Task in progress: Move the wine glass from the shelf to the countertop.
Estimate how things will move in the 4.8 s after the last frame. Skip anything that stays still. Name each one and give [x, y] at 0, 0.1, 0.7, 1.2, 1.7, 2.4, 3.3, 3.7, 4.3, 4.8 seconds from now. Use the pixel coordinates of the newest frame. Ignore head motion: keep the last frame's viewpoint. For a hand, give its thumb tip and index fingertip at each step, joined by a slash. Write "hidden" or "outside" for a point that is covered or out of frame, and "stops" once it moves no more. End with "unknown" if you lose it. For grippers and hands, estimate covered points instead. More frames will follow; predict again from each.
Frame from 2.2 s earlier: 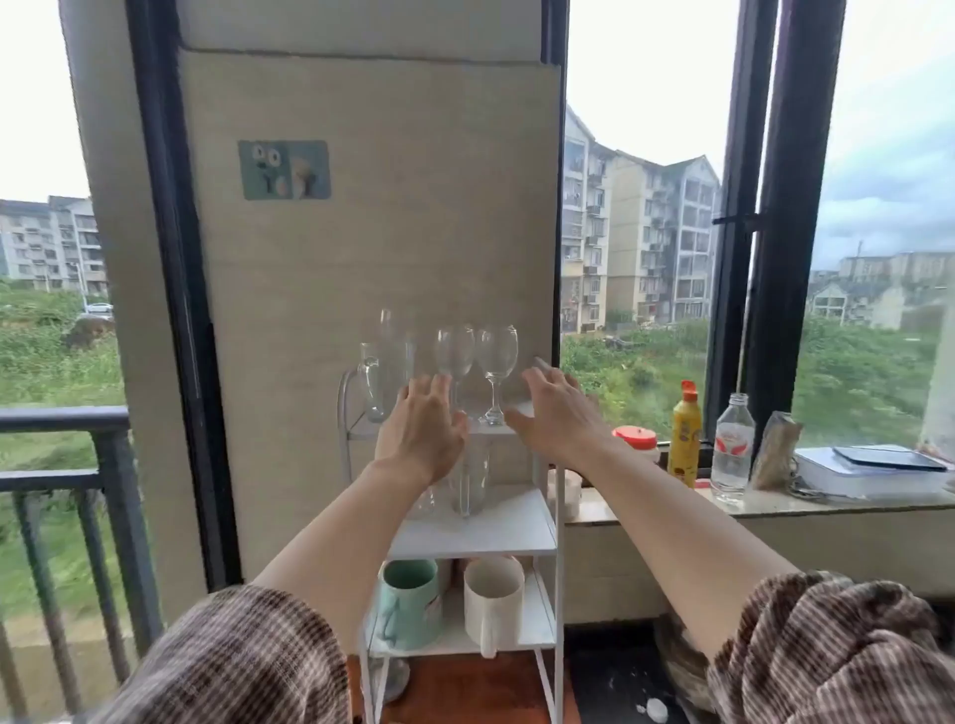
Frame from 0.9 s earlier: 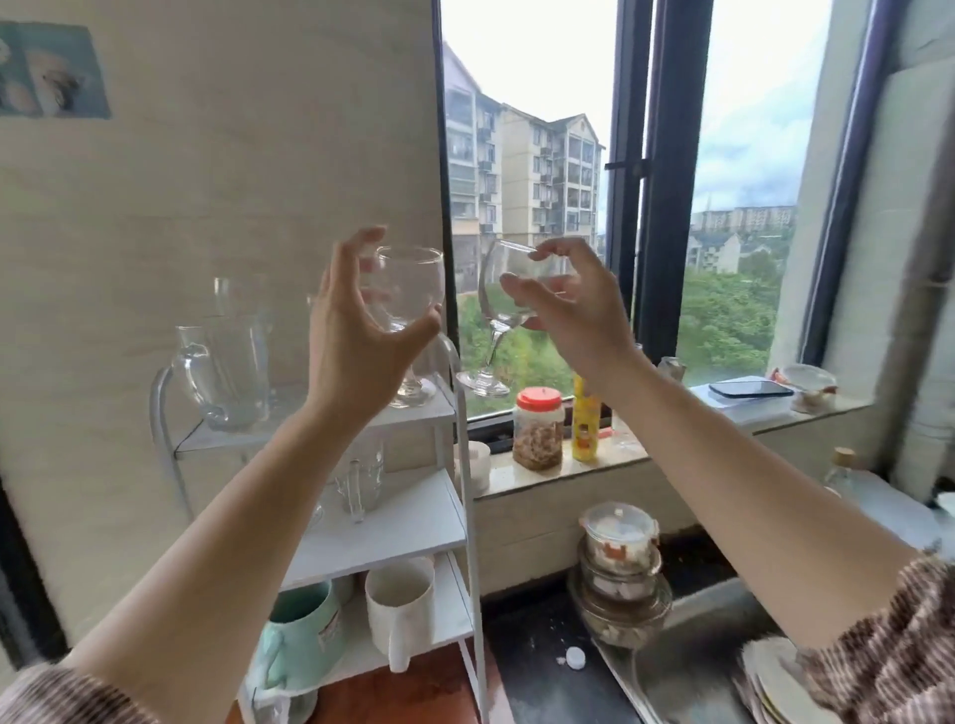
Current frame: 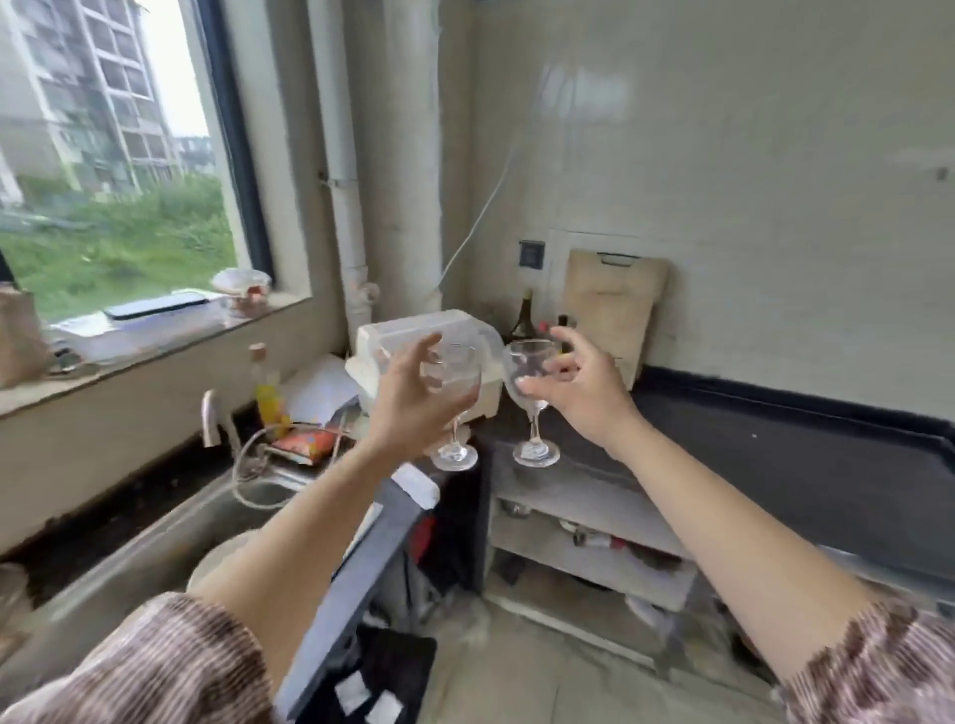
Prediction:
small wine glass: [454, 397] [517, 395] [678, 369] [697, 376] [700, 383] stops
small wine glass: [533, 394] [591, 396] [723, 380] stops
left hand: [477, 393]/[443, 334] [543, 392]/[514, 336] [691, 363]/[678, 330] [704, 372]/[703, 349] [710, 377]/[704, 358] [709, 376]/[706, 358] [664, 355]/[657, 348] [571, 360]/[558, 353] [356, 490]/[317, 487] outside
right hand: [513, 379]/[545, 328] [574, 382]/[603, 335] [720, 365]/[736, 349] [725, 370]/[739, 360] [727, 372]/[734, 364] [726, 374]/[729, 366] [681, 348]/[681, 343] [594, 351]/[589, 344] [393, 443]/[369, 414] outside

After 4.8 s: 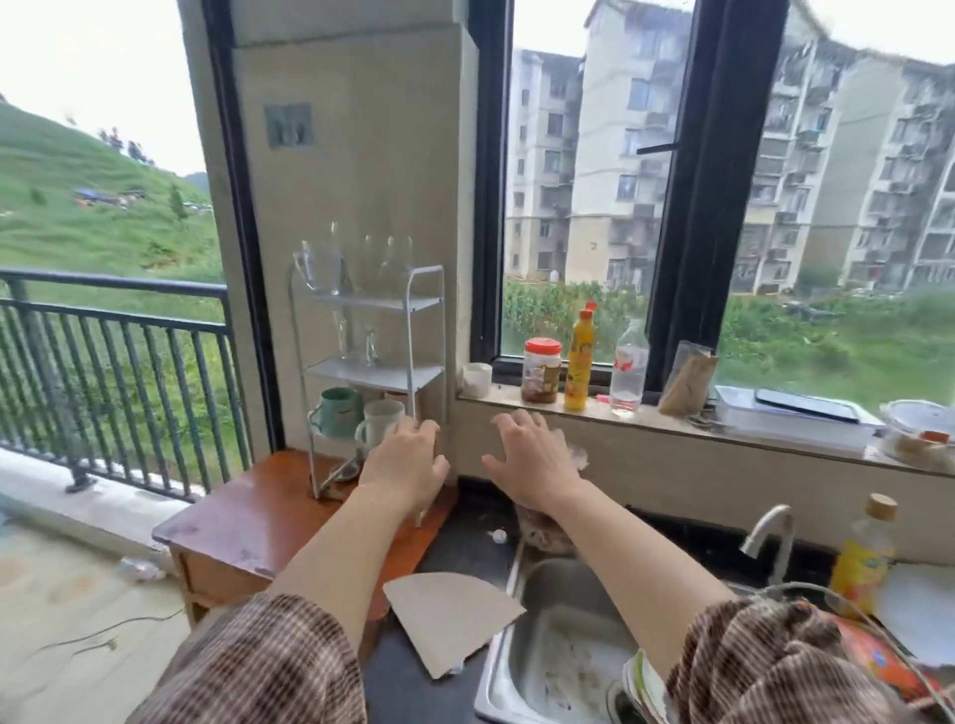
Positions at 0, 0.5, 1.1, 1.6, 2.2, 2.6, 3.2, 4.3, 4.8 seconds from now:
small wine glass: [369, 264] [369, 264] [369, 264] [372, 255] [373, 223] [492, 317] outside hidden hidden
small wine glass: [397, 266] [397, 266] [397, 266] [397, 262] [408, 217] [558, 335] outside hidden hidden
left hand: [442, 453]/[433, 429] [364, 314]/[361, 296] [377, 254]/[366, 219] [381, 248]/[377, 236] [386, 215]/[367, 186] [512, 315]/[500, 268] outside unknown
right hand: [484, 454]/[497, 423] [398, 311]/[408, 288] [381, 241]/[409, 228] [379, 242]/[410, 237] [403, 200]/[422, 196] [535, 308]/[586, 295] outside unknown

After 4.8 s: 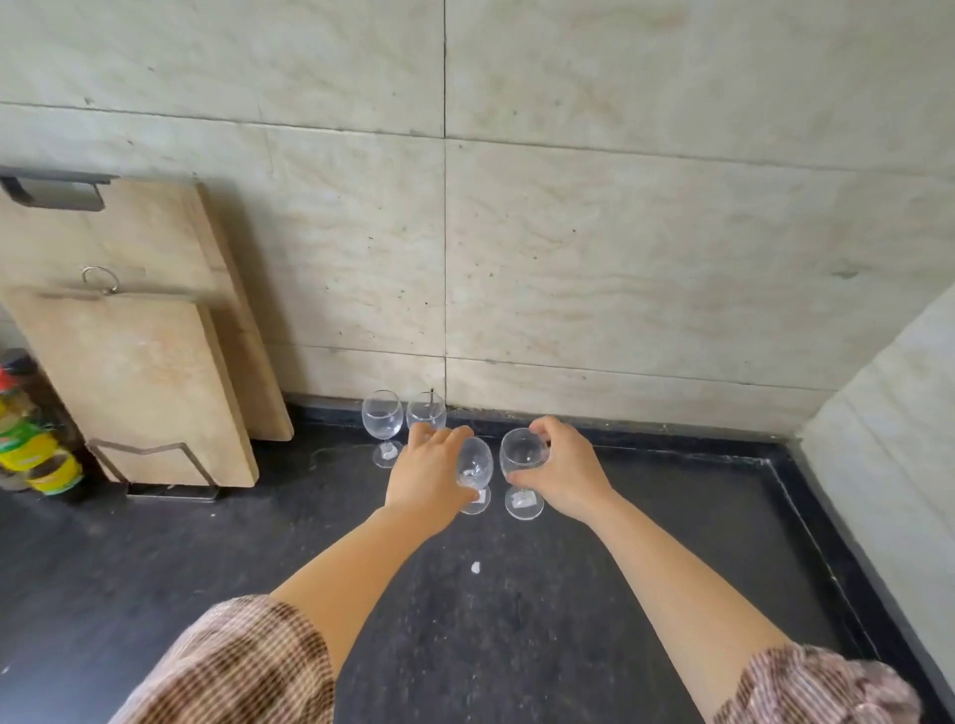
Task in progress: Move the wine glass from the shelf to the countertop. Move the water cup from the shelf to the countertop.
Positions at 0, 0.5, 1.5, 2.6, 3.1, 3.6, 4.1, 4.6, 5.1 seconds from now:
small wine glass: [473, 470] [474, 434] [467, 427] stops
small wine glass: [524, 466] [509, 432] [509, 430] hidden hidden hidden hidden hidden hidden
left hand: [476, 482]/[470, 426] [477, 440]/[473, 396] [463, 425]/[456, 381] unknown
right hand: [505, 476]/[524, 437] [495, 432]/[514, 403] [498, 428]/[522, 384] unknown

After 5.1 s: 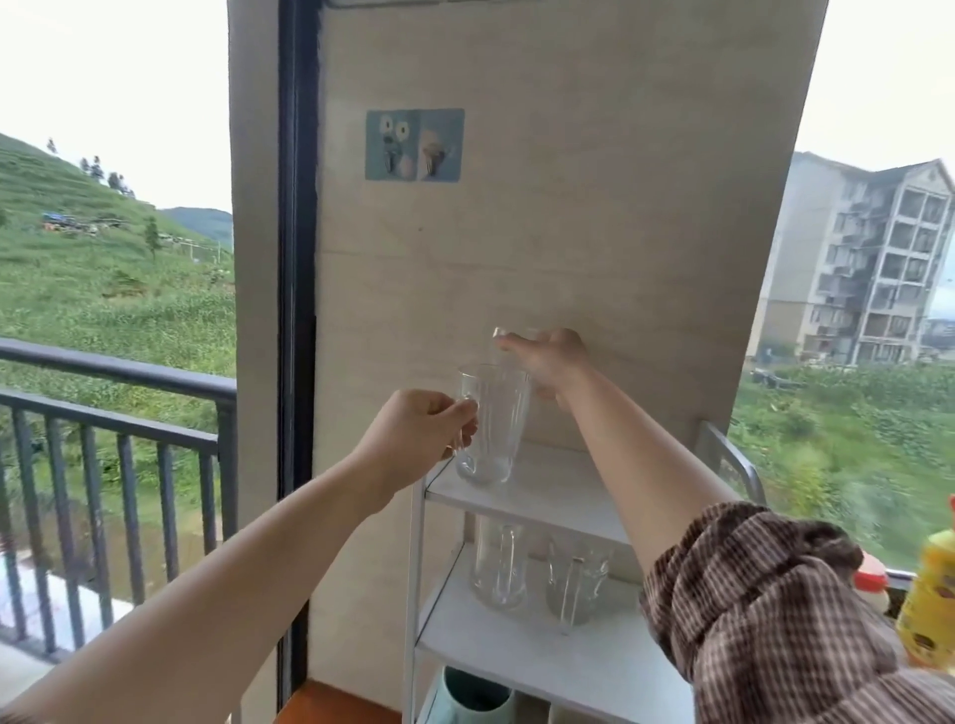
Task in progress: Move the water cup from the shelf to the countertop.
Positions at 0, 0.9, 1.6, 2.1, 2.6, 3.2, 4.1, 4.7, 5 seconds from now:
large wine glass: [515, 376] [859, 485] hidden hidden hidden hidden hidden hidden hidden
ribbed glass mug: [489, 425] [672, 459] hidden hidden hidden hidden hidden hidden hidden
left hand: [471, 401]/[472, 437] [664, 418]/[668, 457] unknown
right hand: [491, 335]/[519, 350] [870, 400]/[895, 437] unknown

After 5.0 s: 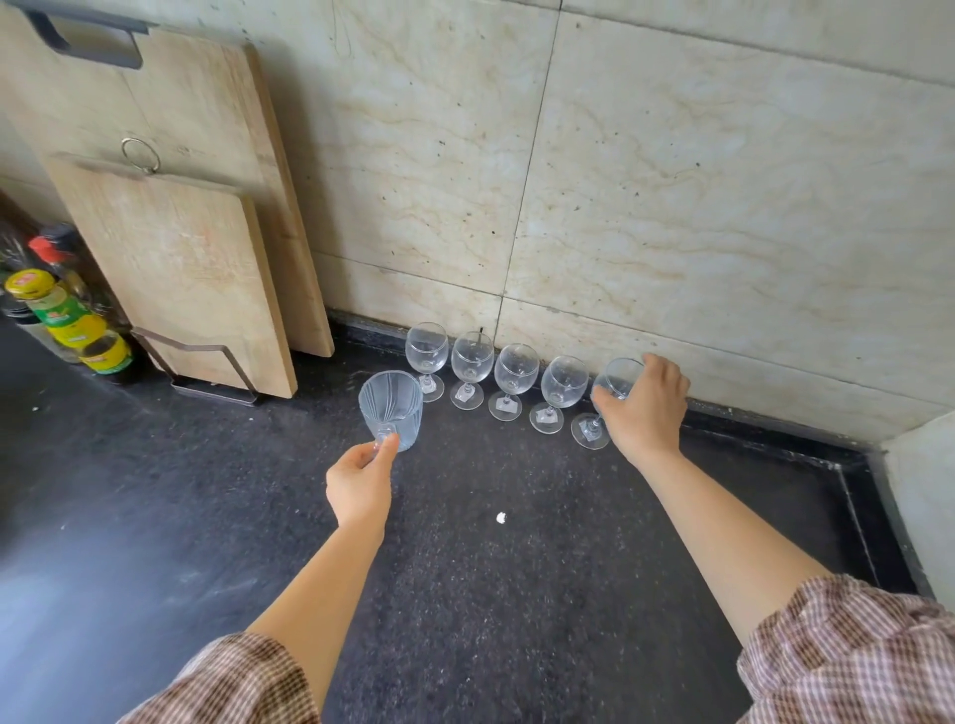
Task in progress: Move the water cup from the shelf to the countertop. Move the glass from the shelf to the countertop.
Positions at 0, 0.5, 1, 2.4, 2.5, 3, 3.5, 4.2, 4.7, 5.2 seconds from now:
left hand: [389, 432]/[387, 447] [288, 504]/[278, 487] outside unknown
right hand: [599, 387]/[646, 355] [386, 470]/[409, 427] outside unknown

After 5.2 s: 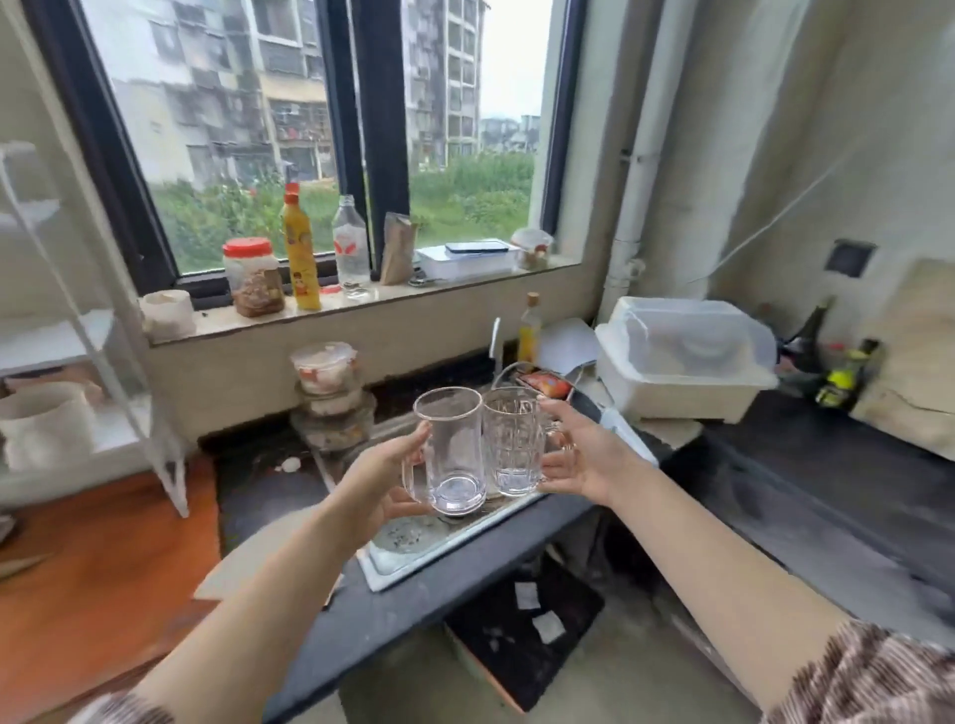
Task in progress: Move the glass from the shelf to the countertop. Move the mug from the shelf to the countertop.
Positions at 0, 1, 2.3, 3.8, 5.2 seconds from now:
tall smooth glass mug: [449, 451] outside outside outside hidden
short patterned glass mug: [515, 442] outside outside outside hidden
left hand: [431, 425]/[438, 437] outside outside outside [598, 462]/[560, 449]
right hand: [532, 405]/[536, 435] outside outside outside [639, 448]/[621, 419]

